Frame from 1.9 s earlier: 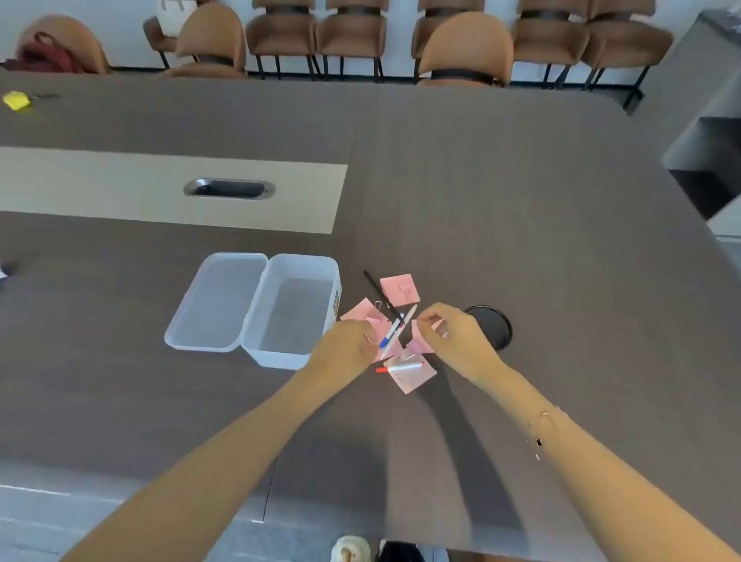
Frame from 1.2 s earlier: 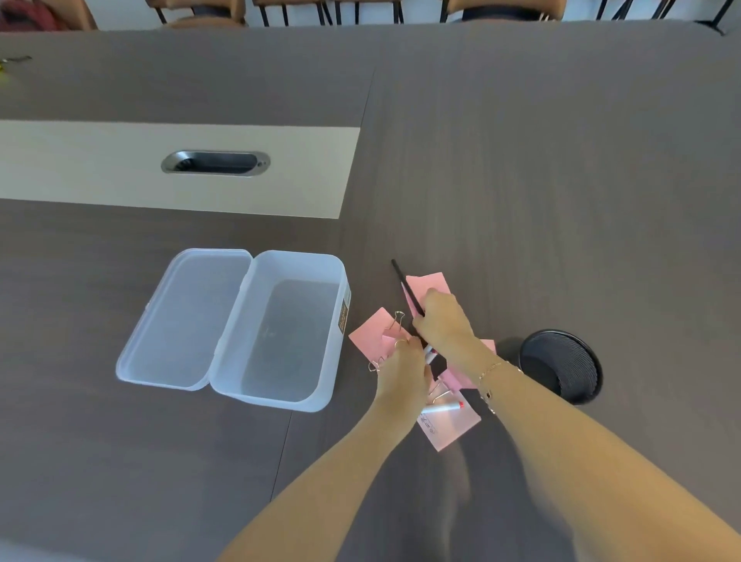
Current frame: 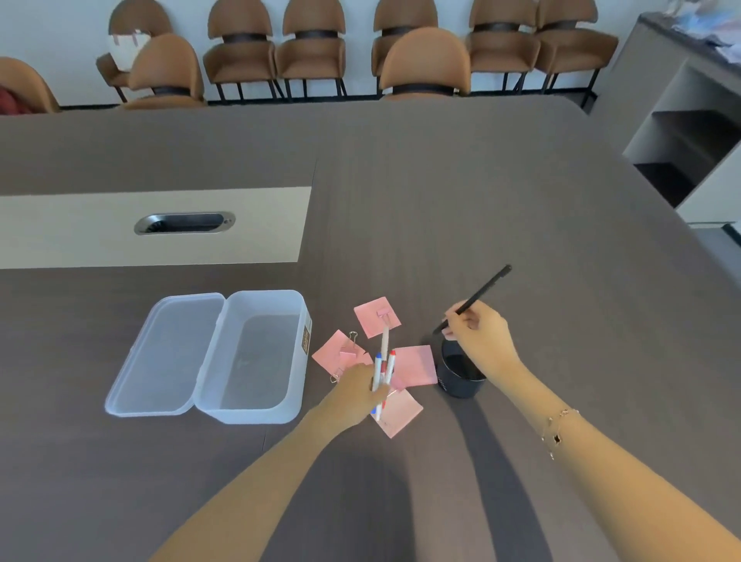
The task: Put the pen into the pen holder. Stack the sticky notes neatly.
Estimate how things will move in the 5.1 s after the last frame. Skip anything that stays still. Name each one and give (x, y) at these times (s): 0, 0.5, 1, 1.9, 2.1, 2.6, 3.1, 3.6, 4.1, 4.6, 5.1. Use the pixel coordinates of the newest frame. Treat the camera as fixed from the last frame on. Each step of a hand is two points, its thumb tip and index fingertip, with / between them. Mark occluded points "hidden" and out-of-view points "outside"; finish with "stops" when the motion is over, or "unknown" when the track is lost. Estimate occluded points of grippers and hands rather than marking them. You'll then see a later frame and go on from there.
black pen: (474, 299) (496, 322) (475, 330) stops
bunch of white pens: (383, 369) (468, 325) (465, 348) (451, 355) stops
pink sticky notes: (415, 366) (415, 366) (415, 366) (407, 375) (410, 374) (377, 324) (373, 326) (375, 296) (391, 403) (366, 430) (360, 385)
pink sticky notes: (332, 351) (332, 351) (332, 351) (350, 347) (347, 349) (344, 340) (356, 384) (363, 392) (339, 330) (344, 356) hidden
pink sticky notes: (377, 316) (377, 316) (377, 316) (377, 316) (377, 316) (377, 316) (390, 329) (358, 302) hidden hidden hidden
pale pink sticky notes with writing: (398, 414) (398, 414) (398, 414) (398, 414) (398, 414) (398, 414) (398, 414) (398, 414) (398, 414) (345, 417) hidden
left hand: (390, 381)/(382, 387) (471, 337)/(465, 340) (460, 347)/(455, 342) (335, 350)/(341, 331) (343, 346)/(332, 333) (340, 319)/(334, 324) (363, 358)/(355, 363) (365, 368)/(361, 361) (335, 320)/(328, 327) (342, 340)/(341, 343) (359, 374)/(345, 373)
right hand: (453, 312)/(448, 313) (489, 350)/(487, 351) (493, 351)/(486, 356) (403, 357)/(408, 336) (407, 353)/(407, 344) (377, 315)/(381, 315) (374, 313)/(377, 307) (383, 288)/(376, 282) (399, 398)/(393, 400) (380, 419)/(384, 424) (367, 371)/(354, 366)

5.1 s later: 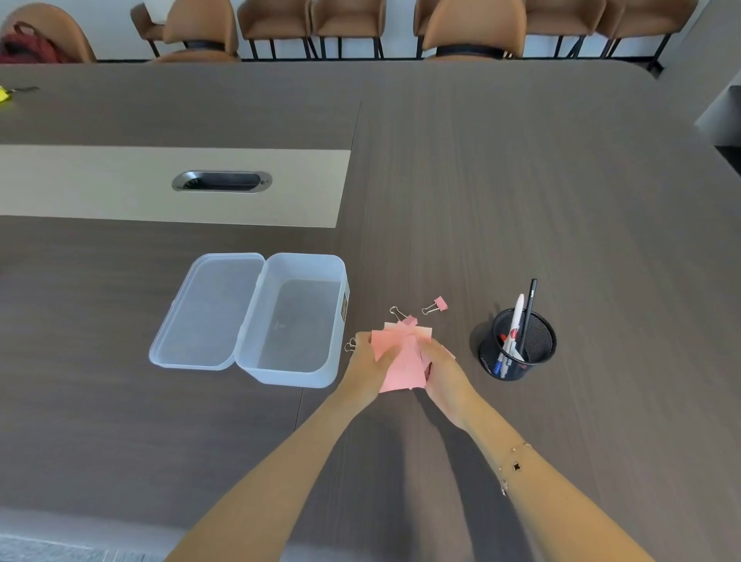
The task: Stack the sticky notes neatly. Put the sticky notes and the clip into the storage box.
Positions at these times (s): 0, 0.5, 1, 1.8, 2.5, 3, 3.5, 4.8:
pink sticky notes: (402, 358) (402, 376) (401, 368) (412, 350) (301, 291) (308, 292) stops
pink binder clip: (438, 305) (438, 305) (438, 305) (438, 305) (438, 305) (438, 305) hidden (438, 345)
left hand: (401, 346)/(385, 345) (400, 377)/(395, 360) (399, 373)/(395, 354) (391, 345)/(392, 340) (287, 292)/(292, 295) (294, 280)/(297, 268) (370, 343)/(377, 322) (395, 329)/(389, 317)
right hand: (413, 345)/(397, 338) (403, 382)/(405, 365) (417, 371)/(409, 351) (427, 356)/(429, 351) (314, 274)/(309, 281) (328, 268)/(322, 264) (439, 322)/(428, 301) (439, 342)/(446, 341)

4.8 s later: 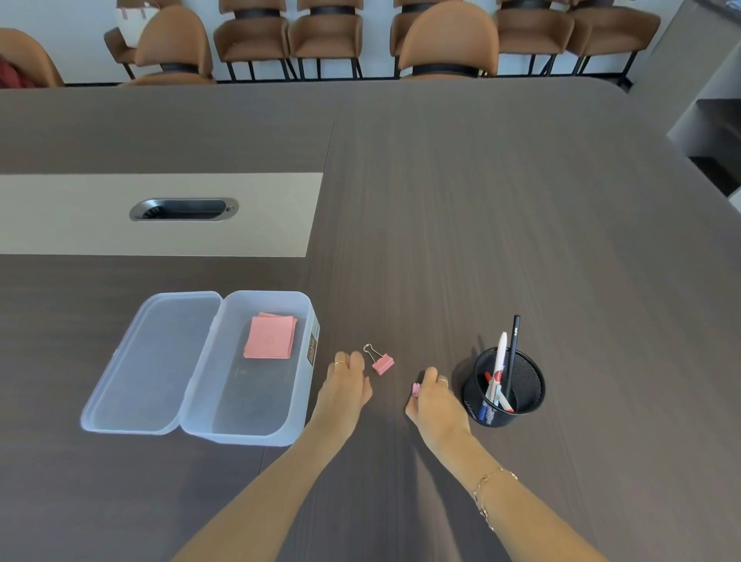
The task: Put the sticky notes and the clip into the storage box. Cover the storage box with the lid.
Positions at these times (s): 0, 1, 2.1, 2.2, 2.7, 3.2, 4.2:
pink binder clip: (416, 389) (396, 361) hidden hidden hidden hidden hidden
pink binder clip: (381, 363) (355, 324) hidden hidden hidden hidden hidden
translucent storage box lid: (152, 363) (152, 363) (152, 363) (152, 363) (154, 351) (198, 336) (254, 358)
left hand: (369, 372)/(362, 357) (351, 324)/(342, 326) (183, 344)/(195, 328) (174, 343)/(158, 313) (112, 338)/(103, 338) (238, 309)/(227, 261) (268, 354)/(220, 313)
right hand: (418, 385)/(425, 383) (391, 360)/(402, 367) (276, 368)/(271, 336) (284, 371)/(287, 325) (281, 369)/(291, 341) (278, 367)/(293, 347) (293, 367)/(289, 360)

